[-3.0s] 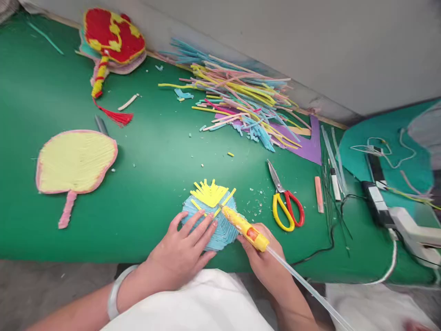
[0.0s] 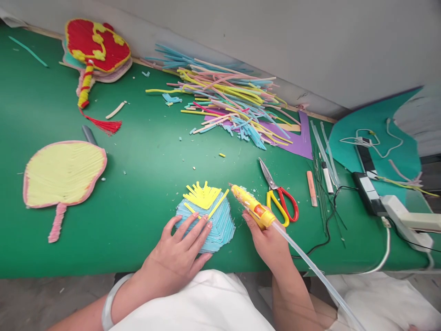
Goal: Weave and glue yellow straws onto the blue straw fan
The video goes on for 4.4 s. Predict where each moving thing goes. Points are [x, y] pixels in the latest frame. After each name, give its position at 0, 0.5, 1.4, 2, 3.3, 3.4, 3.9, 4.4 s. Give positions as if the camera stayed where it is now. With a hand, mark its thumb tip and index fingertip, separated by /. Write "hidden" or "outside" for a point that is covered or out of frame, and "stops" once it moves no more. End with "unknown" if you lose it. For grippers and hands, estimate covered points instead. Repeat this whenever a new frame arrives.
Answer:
yellow hot glue gun: [256, 209] [319, 161] [299, 166] stops
right hand: [244, 214]/[245, 211] [316, 156]/[308, 172] [221, 189]/[223, 194] [221, 181]/[224, 189] [223, 178]/[226, 187] [223, 179]/[226, 187] [222, 182]/[226, 191] [222, 186]/[225, 195]

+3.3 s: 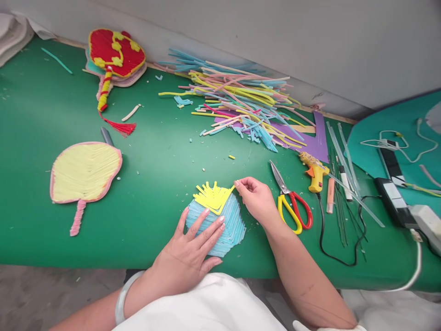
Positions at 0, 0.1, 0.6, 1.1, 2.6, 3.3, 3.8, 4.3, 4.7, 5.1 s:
V-shaped yellow straw: [220, 211] [221, 211] [217, 214] [214, 216] [212, 213] stops
left hand: [223, 260]/[225, 228] [222, 259]/[225, 229] [219, 262]/[217, 233] [216, 252]/[219, 233] [214, 246]/[217, 227] [214, 246]/[217, 224] stops
right hand: [233, 180]/[236, 189] [233, 181]/[236, 189] [232, 184]/[236, 193] [233, 188]/[235, 198] [233, 187]/[236, 197] [235, 187]/[237, 195] [238, 191]/[239, 196] [234, 187]/[234, 190] [221, 210]/[214, 211] [217, 213]/[210, 214]

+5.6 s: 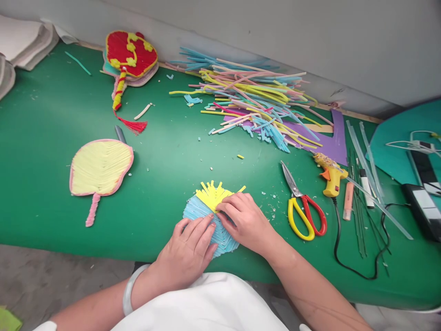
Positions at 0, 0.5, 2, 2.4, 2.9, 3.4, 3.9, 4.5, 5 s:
left hand: [213, 241]/[215, 226] [214, 241]/[216, 227] [201, 219]/[199, 194] [207, 223]/[201, 195] [209, 223]/[203, 192] [216, 235]/[219, 210] [219, 236]/[219, 210] [223, 238]/[221, 212] [223, 238]/[220, 212]
right hand: [219, 214]/[216, 212] [218, 212]/[218, 214] [220, 211]/[218, 214] [220, 211]/[218, 215] [220, 211]/[218, 214] [220, 211]/[216, 213] [232, 200]/[231, 194] [239, 192]/[238, 191] [225, 215]/[222, 183]

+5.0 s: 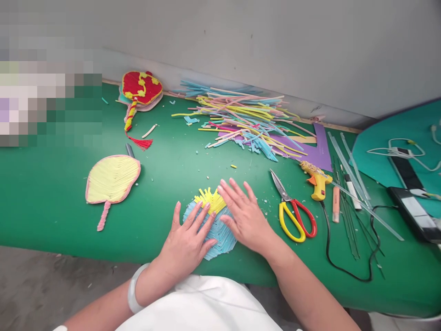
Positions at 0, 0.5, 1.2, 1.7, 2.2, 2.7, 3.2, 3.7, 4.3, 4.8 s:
left hand: [219, 239]/[216, 216] [219, 239]/[216, 215] [217, 229]/[216, 203] [230, 234]/[222, 201] [240, 235]/[232, 199] [238, 235]/[229, 198] [224, 240]/[218, 206] [215, 216]/[218, 200] [214, 214]/[219, 207] [213, 214]/[219, 207]
right hand: [220, 216]/[217, 189] [209, 233]/[209, 202] [248, 198]/[245, 172] [255, 192]/[251, 168] stops

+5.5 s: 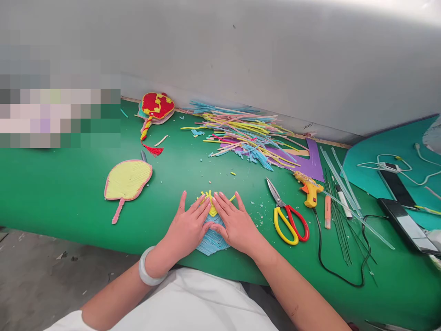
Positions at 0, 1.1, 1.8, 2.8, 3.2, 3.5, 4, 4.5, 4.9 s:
left hand: [212, 221]/[217, 204] [218, 229]/[226, 209] [193, 211]/[190, 225] [201, 225]/[204, 206] [191, 222]/[197, 213] [192, 224]/[198, 219] [194, 225]/[199, 223] stops
right hand: [209, 227]/[209, 199] [227, 208]/[227, 217] [255, 191]/[264, 177] [204, 227]/[207, 198] [269, 201]/[275, 187] [301, 213]/[307, 205] [319, 197]/[323, 196] [302, 186]/[315, 197] [305, 187]/[315, 196]

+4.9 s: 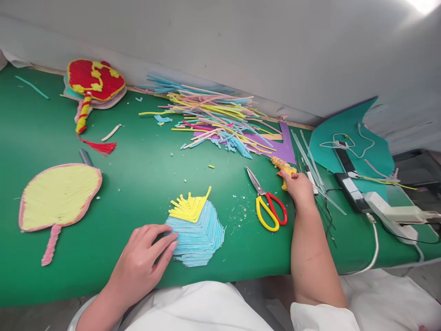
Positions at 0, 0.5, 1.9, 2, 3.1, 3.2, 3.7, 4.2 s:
blue straw fan: [196, 232] [197, 232] [191, 236] [191, 236] [191, 236] [191, 236] [192, 234] [186, 236]
long yellow straw: hidden hidden [191, 234] [189, 238] [195, 247] [204, 233] [209, 228] [209, 238]
left hand: [171, 243]/[178, 238] [169, 242]/[175, 234] [164, 236]/[169, 229] [164, 236]/[169, 231] [140, 233]/[145, 243] [135, 231]/[142, 230] [188, 266]/[195, 254] [178, 261]/[185, 252]
right hand: [281, 172]/[289, 180] [287, 156]/[290, 158] [197, 235]/[190, 238] [194, 239]/[187, 241] [200, 247]/[193, 247] [207, 236]/[202, 239] [211, 230]/[207, 230] [206, 236]/[204, 237]

